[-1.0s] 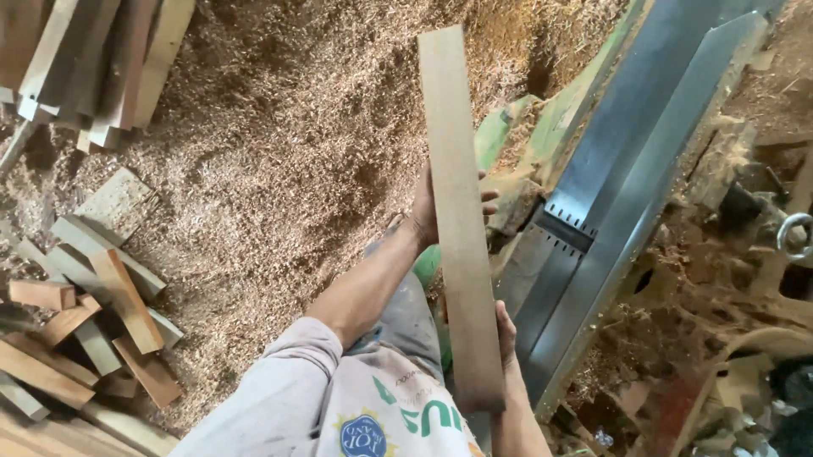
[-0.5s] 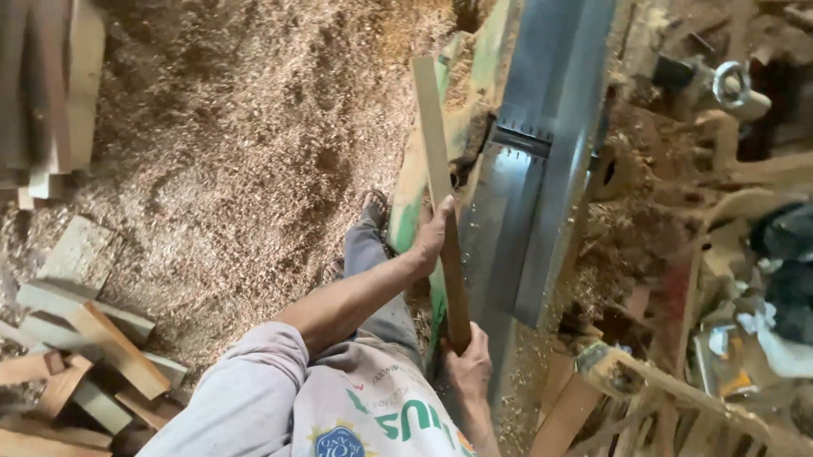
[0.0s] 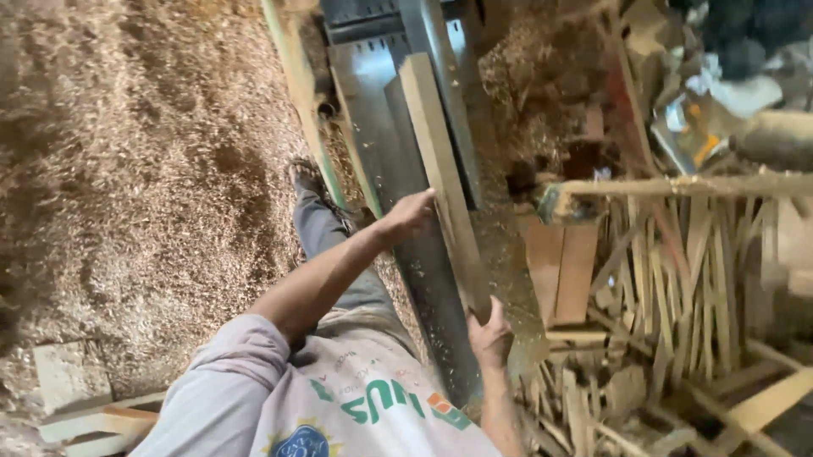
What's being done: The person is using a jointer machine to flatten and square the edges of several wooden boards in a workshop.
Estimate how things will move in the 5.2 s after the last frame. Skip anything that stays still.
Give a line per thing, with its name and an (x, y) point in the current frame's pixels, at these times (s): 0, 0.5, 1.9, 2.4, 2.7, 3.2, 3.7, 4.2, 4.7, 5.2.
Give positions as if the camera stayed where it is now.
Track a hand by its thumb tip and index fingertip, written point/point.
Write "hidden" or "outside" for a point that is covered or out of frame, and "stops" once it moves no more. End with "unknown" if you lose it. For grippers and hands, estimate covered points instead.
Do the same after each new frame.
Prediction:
long pale wooden board: (446, 184) (447, 191) (436, 123) (398, 35) outside outside outside (420, 103) (436, 134) (398, 37)
left hand: (434, 188)/(436, 207) (398, 194)/(395, 193) (449, 149)/(428, 112) (416, 46)/(398, 16) (313, 31)/(304, 14) (221, 111)/(220, 111) (282, 68)/(271, 59) (437, 127)/(414, 101) (447, 156)/(434, 135) (406, 66)/(397, 53)
right hand: (470, 312)/(491, 296) (484, 325)/(513, 313) (466, 246)/(472, 218) (424, 142)/(430, 109) (391, 40)/outside outside outside (451, 213)/(458, 182) (465, 244)/(467, 219) (423, 141)/(429, 112)

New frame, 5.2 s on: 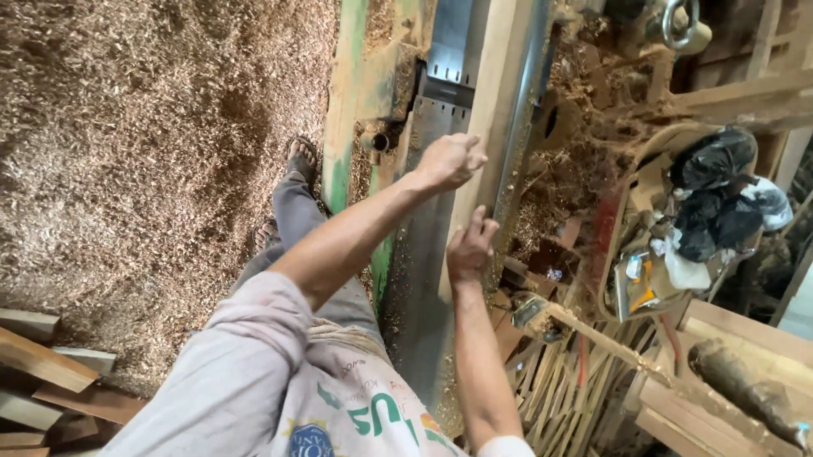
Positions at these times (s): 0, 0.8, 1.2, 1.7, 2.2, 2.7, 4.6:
long pale wooden board: (488, 133) outside outside (489, 118) (470, 239) (484, 171) hidden
left hand: (483, 162)/(479, 143) (319, 110)/(314, 103) (360, 92)/(360, 90) (492, 167)/(483, 128) (474, 271)/(468, 239) (487, 197)/(480, 164) (161, 262)/(172, 266)
right hand: (463, 228)/(480, 207) (504, 4)/outside outside (464, 227)/(481, 204) (445, 341)/(460, 322) (456, 273)/(472, 252) outside

